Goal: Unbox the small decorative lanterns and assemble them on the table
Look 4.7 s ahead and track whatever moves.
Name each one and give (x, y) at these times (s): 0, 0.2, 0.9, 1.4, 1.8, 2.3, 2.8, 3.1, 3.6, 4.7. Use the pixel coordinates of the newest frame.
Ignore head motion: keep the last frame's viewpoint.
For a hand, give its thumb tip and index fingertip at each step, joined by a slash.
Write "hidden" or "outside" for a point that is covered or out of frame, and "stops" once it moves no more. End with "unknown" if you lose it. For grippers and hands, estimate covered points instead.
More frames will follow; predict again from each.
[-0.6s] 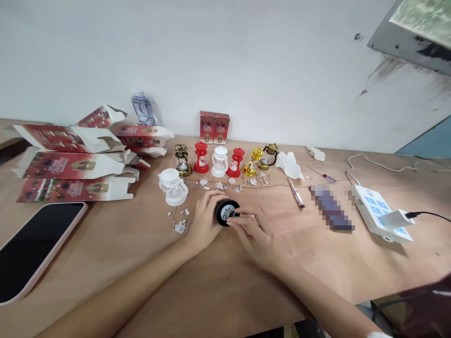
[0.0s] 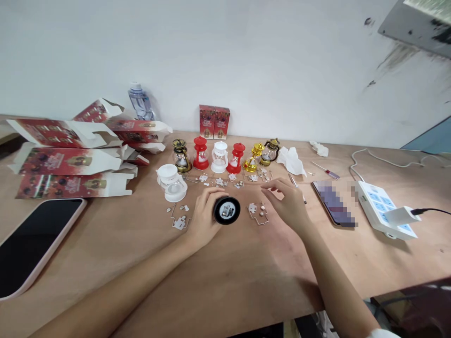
small silver button battery: (263, 207) (262, 208) (259, 210) (257, 211) (249, 208) (229, 213) hidden hidden hidden hidden
small silver button battery: (261, 213) (261, 213) (261, 213) (261, 213) (261, 213) (261, 213) (261, 213) (264, 211) (248, 203) (232, 216)
right hand: (265, 190)/(261, 192) (267, 213)/(261, 216) (262, 212)/(256, 214) (263, 214)/(257, 219) (251, 207)/(251, 211) (233, 216)/(229, 219) (269, 209)/(263, 211) (267, 208)/(262, 211) (250, 203)/(254, 207) (235, 213)/(239, 211)

